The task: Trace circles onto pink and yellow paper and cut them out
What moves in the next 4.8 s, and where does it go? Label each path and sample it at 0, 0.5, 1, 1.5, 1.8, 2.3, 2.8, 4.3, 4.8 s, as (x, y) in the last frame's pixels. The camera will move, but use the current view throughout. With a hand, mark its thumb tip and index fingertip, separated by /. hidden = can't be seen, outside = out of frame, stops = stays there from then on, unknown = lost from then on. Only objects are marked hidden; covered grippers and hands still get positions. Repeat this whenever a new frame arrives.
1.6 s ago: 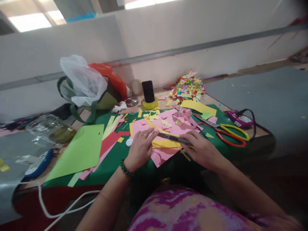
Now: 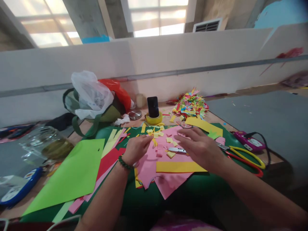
left hand: (150, 142)/(154, 139) (146, 137)/(150, 133) (151, 137)/(151, 141) (157, 137)/(156, 142) (158, 140)/(158, 138) (158, 138)/(154, 132) (153, 134)/(148, 129) (154, 136)/(150, 139) (155, 135)/(151, 138)
right hand: (180, 142)/(172, 139) (151, 142)/(157, 147) (155, 138)/(154, 137) (153, 139)/(155, 133) (154, 137)/(155, 134) (153, 135)/(155, 132) (149, 142)/(155, 142) (154, 139)/(157, 140) (152, 138)/(157, 138)

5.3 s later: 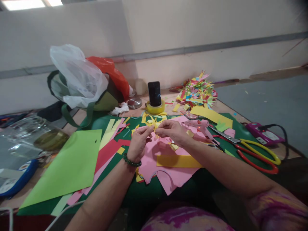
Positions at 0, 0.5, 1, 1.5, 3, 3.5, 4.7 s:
left hand: (157, 126)/(154, 131) (157, 126)/(154, 132) (157, 126)/(154, 134) (159, 128)/(155, 135) (164, 138)/(161, 144) (160, 129)/(156, 137) (161, 134)/(161, 140)
right hand: (153, 132)/(159, 130) (153, 131)/(160, 132) (155, 132)/(160, 134) (154, 133)/(160, 136) (158, 126)/(159, 130) (163, 114)/(159, 123) (159, 131)/(159, 128)

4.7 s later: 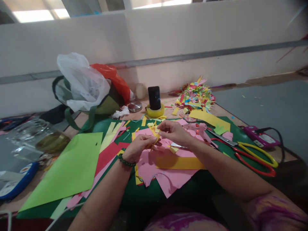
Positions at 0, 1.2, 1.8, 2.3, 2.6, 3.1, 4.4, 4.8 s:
thin yellow paper strip: (156, 137) (163, 156) (164, 158) (167, 161) (167, 163) (167, 163) (156, 132) (158, 138)
pink hot glue gun: (198, 128) (209, 122) (187, 154) (185, 158) (186, 161) (189, 159) (196, 126) (196, 126)
left hand: (160, 137)/(161, 143) (163, 154)/(159, 152) (162, 155)/(159, 151) (161, 157)/(162, 155) (159, 160)/(161, 157) (159, 160)/(162, 156) (158, 140)/(150, 140) (157, 140)/(152, 142)
right hand: (159, 134)/(158, 131) (207, 128)/(212, 131) (190, 164)/(191, 166) (189, 168)/(189, 170) (190, 169)/(189, 171) (192, 170)/(193, 172) (197, 130)/(198, 134) (161, 132)/(164, 131)

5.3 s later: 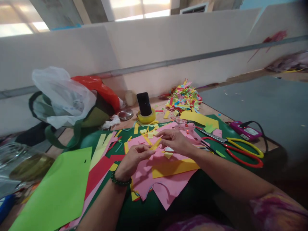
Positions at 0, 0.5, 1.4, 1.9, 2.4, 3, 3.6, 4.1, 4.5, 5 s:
thin yellow paper strip: (155, 145) (157, 145) (153, 151) (155, 152) (155, 150) (157, 150) (154, 153) stops
left hand: (156, 151)/(150, 157) (159, 151)/(153, 156) (157, 149)/(156, 153) (156, 150)/(153, 159) (155, 150)/(154, 157) (157, 149)/(156, 152) (154, 150)/(152, 153) (157, 150)/(153, 154) (157, 151)/(153, 155) (157, 153)/(152, 157)
right hand: (158, 142)/(156, 139) (157, 137)/(155, 140) (156, 145)/(155, 139) (156, 148)/(155, 140) (154, 147)/(155, 141) (159, 144)/(156, 140) (159, 145)/(155, 142) (156, 150)/(155, 140) (157, 148)/(157, 140) (155, 147)/(157, 141)

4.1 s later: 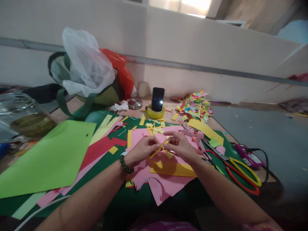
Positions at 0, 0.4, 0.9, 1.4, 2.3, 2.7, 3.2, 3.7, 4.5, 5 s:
thin yellow paper strip: (160, 148) (160, 149) (160, 149) (162, 149) (159, 152) (159, 154) (160, 157) (160, 156) (154, 153) (157, 153)
left hand: (164, 145)/(159, 148) (164, 147)/(158, 149) (163, 148)/(157, 150) (168, 154)/(161, 154) (160, 157)/(158, 159) (161, 158)/(158, 160) (162, 160)/(158, 162) (160, 159)/(158, 158) (160, 138)/(155, 145) (161, 152)/(160, 141)
right hand: (163, 145)/(162, 135) (164, 144)/(164, 136) (163, 142)/(164, 138) (164, 144)/(164, 137) (160, 153)/(164, 156) (160, 157)/(164, 159) (160, 159)/(164, 160) (161, 154)/(163, 158) (162, 152)/(160, 147) (165, 141)/(164, 137)

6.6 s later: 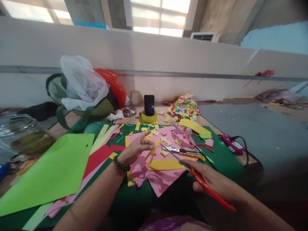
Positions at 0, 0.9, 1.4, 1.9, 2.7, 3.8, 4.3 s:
thin yellow paper strip: (154, 148) (144, 140) (125, 128) (132, 130) (131, 127) hidden hidden
large scissors with red and yellow handles: (193, 171) (228, 146) (213, 151) (215, 153) (220, 159) stops
left hand: (155, 148)/(151, 131) (143, 137)/(140, 127) (126, 123)/(117, 112) (132, 124)/(131, 122) (130, 125)/(126, 119) (117, 116)/(116, 121) (123, 114)/(121, 115)
right hand: (188, 187)/(178, 161) (223, 146)/(225, 145) (213, 154)/(211, 153) (192, 147)/(188, 147) (129, 126)/(129, 124) (139, 118)/(139, 118) (191, 170)/(187, 169)

